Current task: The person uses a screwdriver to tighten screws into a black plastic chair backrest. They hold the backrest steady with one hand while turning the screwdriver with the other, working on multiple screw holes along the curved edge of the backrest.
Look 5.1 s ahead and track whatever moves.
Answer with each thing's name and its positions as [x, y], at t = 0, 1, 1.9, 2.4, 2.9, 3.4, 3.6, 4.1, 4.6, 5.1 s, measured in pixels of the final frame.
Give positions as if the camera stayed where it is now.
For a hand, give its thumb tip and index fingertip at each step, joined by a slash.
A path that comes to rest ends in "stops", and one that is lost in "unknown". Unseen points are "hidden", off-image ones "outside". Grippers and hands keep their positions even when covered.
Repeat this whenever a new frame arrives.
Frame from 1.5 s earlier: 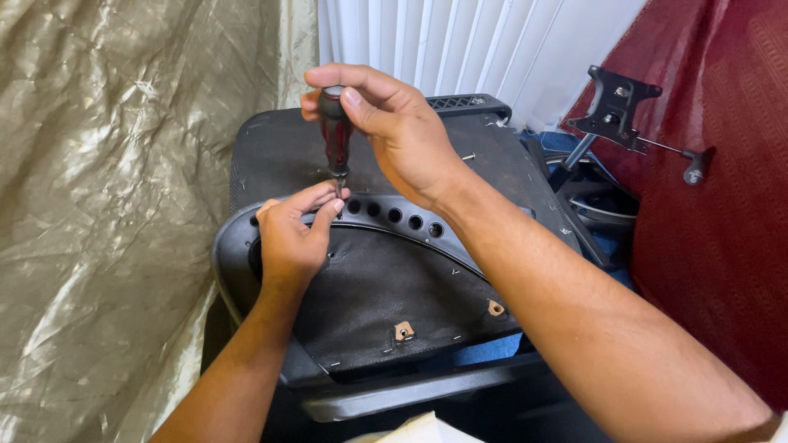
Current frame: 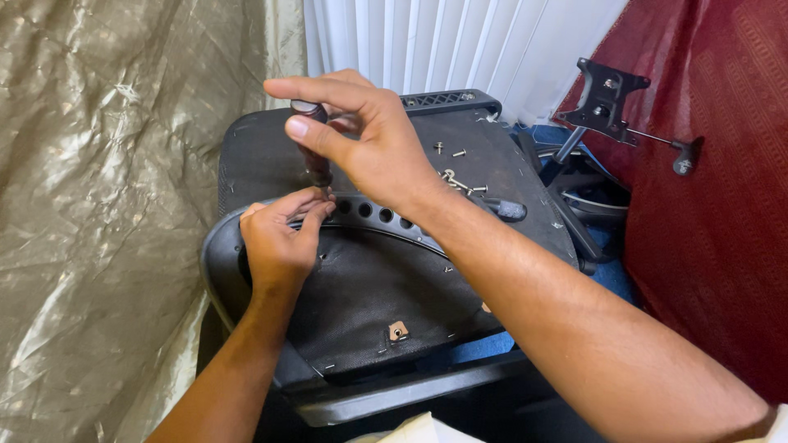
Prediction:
red and black screwdriver: [316, 155] [323, 149] [321, 153] [319, 147] [318, 147] [315, 153] [316, 155] [311, 150] [304, 142] [314, 149]
right hand: [293, 128]/[275, 86] [298, 117]/[284, 86] [290, 121]/[283, 93] [311, 111]/[288, 77] [303, 115]/[284, 72] [285, 130]/[277, 80] [283, 134]/[275, 88] [286, 123]/[266, 95] [293, 99]/[258, 76] [278, 122]/[272, 81]

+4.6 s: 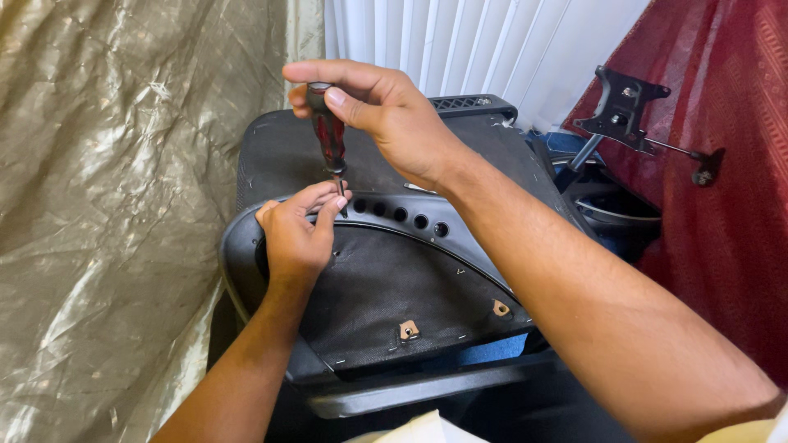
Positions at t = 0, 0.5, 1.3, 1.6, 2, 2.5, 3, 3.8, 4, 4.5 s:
red and black screwdriver: [329, 137] [338, 144] [326, 143] [335, 139] [333, 153] [326, 149] [339, 139] [336, 144] stops
right hand: [321, 95]/[288, 71] [305, 116]/[301, 76] [322, 103]/[287, 84] [332, 90]/[299, 71] [294, 134]/[290, 84] [297, 126]/[278, 86] [340, 97]/[306, 73] [314, 110]/[306, 81] [323, 107]/[292, 91] [327, 110]/[300, 74]

